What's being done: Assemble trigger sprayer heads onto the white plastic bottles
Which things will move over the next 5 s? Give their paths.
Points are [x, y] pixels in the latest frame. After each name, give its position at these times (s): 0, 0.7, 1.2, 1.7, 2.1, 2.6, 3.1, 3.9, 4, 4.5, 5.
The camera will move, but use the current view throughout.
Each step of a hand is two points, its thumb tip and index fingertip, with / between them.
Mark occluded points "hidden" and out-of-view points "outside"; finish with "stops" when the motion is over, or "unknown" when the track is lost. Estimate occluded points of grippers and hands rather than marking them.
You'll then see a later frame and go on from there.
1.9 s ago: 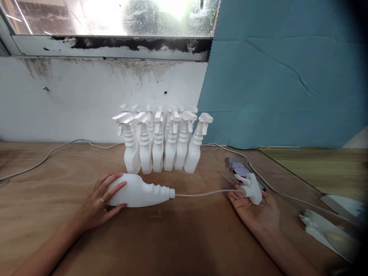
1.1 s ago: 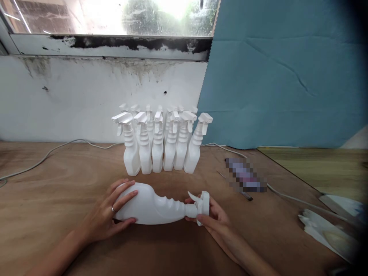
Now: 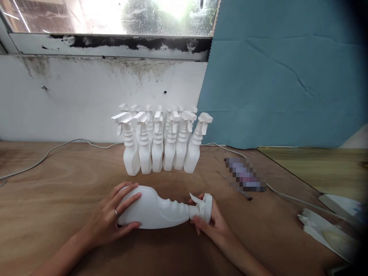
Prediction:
white plastic bottle: [151, 209] [153, 209] [154, 207] [152, 208] [154, 212] [160, 219] [147, 234] [95, 157] [101, 156] [117, 153] [120, 153]
white trigger sprayer head: [204, 209] [204, 208] [206, 207] [205, 207] [208, 206] [216, 205] [210, 211] [50, 126] [69, 122] [108, 119] [112, 119]
left hand: [134, 218]/[140, 195] [136, 217]/[141, 194] [137, 216]/[142, 194] [135, 215]/[141, 193] [136, 219]/[141, 192] [142, 228]/[147, 198] [126, 215]/[141, 201] [101, 172]/[88, 167] [106, 171]/[93, 165] [123, 168]/[113, 157] [126, 166]/[116, 155]
right hand: [194, 211]/[197, 201] [193, 214]/[196, 198] [195, 206]/[195, 198] [196, 207]/[197, 198] [199, 227]/[193, 188] [200, 210]/[193, 196] [201, 231]/[187, 196] [192, 220]/[182, 208] [192, 220]/[182, 211] [190, 221]/[181, 217] [192, 215]/[187, 227]

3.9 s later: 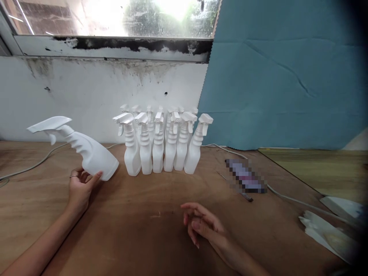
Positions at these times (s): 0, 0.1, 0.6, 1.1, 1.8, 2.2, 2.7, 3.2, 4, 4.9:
white plastic bottle: [97, 157] [102, 156] [119, 153] stops
white trigger sprayer head: [53, 126] [71, 122] [109, 120] [114, 119] stops
left hand: [103, 172]/[89, 167] [107, 171]/[95, 165] [124, 168]/[114, 157] [127, 167]/[117, 155] [123, 171]/[116, 190] [123, 173]/[117, 189] [114, 169]/[142, 166] [127, 177]/[116, 196] [135, 189]/[115, 196] [115, 226]/[111, 204]
right hand: [193, 220]/[182, 208] [192, 221]/[182, 211] [190, 222]/[181, 218] [192, 215]/[188, 228] [216, 189]/[228, 210] [219, 188]/[227, 208] [229, 182]/[205, 176] [221, 193]/[228, 208] [208, 210]/[232, 224] [240, 259]/[234, 231]

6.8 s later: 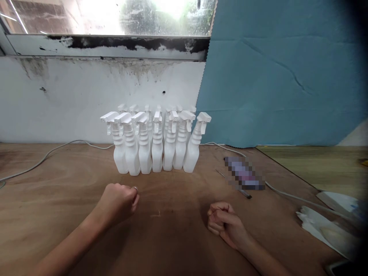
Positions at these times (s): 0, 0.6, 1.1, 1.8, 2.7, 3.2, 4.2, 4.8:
white plastic bottle: [193, 151] [193, 151] [193, 151] [193, 151] [193, 151] [193, 151] [201, 171] [178, 198]
white trigger sprayer head: [203, 120] [203, 120] [203, 120] [203, 120] [203, 120] [203, 120] [244, 140] [236, 190]
left hand: [132, 196]/[125, 206] outside/[88, 252] [145, 201]/[135, 217] [153, 211]/[145, 223] [153, 212]/[145, 224] [153, 212]/[145, 223] [156, 214]/[155, 212] [151, 218]/[160, 193]
right hand: [211, 218]/[225, 221] [211, 219]/[225, 219] [210, 218]/[226, 220] outside/[256, 249] [325, 271]/[279, 256] [221, 194]/[234, 213] [196, 189]/[196, 196] [207, 196]/[193, 201]

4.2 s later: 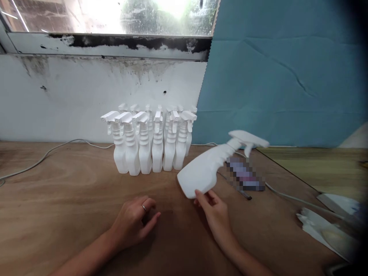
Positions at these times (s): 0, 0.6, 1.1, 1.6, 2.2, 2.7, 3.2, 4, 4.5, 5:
white plastic bottle: [201, 172] [178, 199] [174, 208] [175, 239] [172, 223] [61, 166] [73, 144] stops
white trigger sprayer head: [245, 140] [237, 191] [226, 188] [238, 194] [228, 183] [207, 176] [191, 181] [178, 200] [176, 200] [162, 193]
thin plastic dip tube: hidden hidden hidden hidden hidden [222, 232] [211, 240] [234, 260] [247, 269] [227, 178]
left hand: [156, 214]/[154, 212] [151, 218]/[160, 193] [153, 229]/[157, 201] [144, 232]/[159, 232] [152, 239]/[166, 215] [55, 169]/[93, 178] [94, 155]/[59, 145] [147, 194]/[147, 188] [183, 205]/[178, 201] [161, 181]/[165, 186]
right hand: [196, 190]/[196, 196] [208, 197]/[193, 201] [214, 187]/[214, 192] [227, 203]/[211, 191] [223, 195]/[210, 185] [214, 186]/[207, 184] [198, 192]/[201, 199] [187, 205]/[179, 203] [186, 209]/[180, 196] [227, 182]/[225, 175]

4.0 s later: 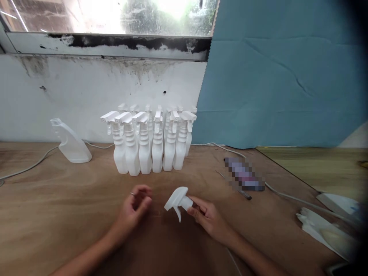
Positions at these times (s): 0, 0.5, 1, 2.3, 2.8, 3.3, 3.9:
white trigger sprayer head: [178, 200] [175, 200] [162, 193] [161, 195] [165, 197] [166, 198] [169, 204]
thin plastic dip tube: [233, 261] [247, 269] [227, 178] [241, 201] stops
dark-handled screwdriver: [236, 187] [236, 187] [236, 187] [226, 182] [205, 213] [202, 217] [208, 227]
left hand: [147, 194]/[146, 189] [182, 205]/[178, 201] [160, 181]/[165, 187] [161, 180]/[163, 190] [167, 185]/[166, 195] [169, 186]/[167, 198] [175, 194]/[169, 202]
right hand: [187, 205]/[179, 204] [186, 209]/[180, 196] [227, 182]/[224, 176] [226, 179]/[219, 174] [198, 205]/[189, 201] [195, 215]/[186, 211] [196, 221]/[188, 222]

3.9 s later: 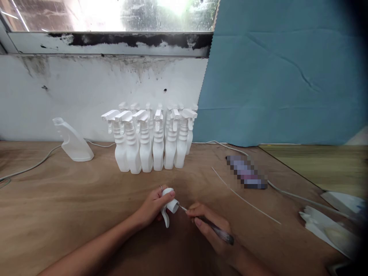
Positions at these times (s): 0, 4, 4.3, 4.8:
white trigger sprayer head: [170, 202] [170, 202] [175, 203] [175, 196]
dark-handled screwdriver: [208, 224] [223, 196] [210, 184] [188, 165]
left hand: [175, 191]/[170, 200] [162, 229]/[168, 224] [174, 215]/[180, 203] [174, 205]/[181, 192]
right hand: [197, 219]/[188, 219] [214, 183]/[207, 193] [201, 173]/[197, 175] [182, 161]/[187, 165]

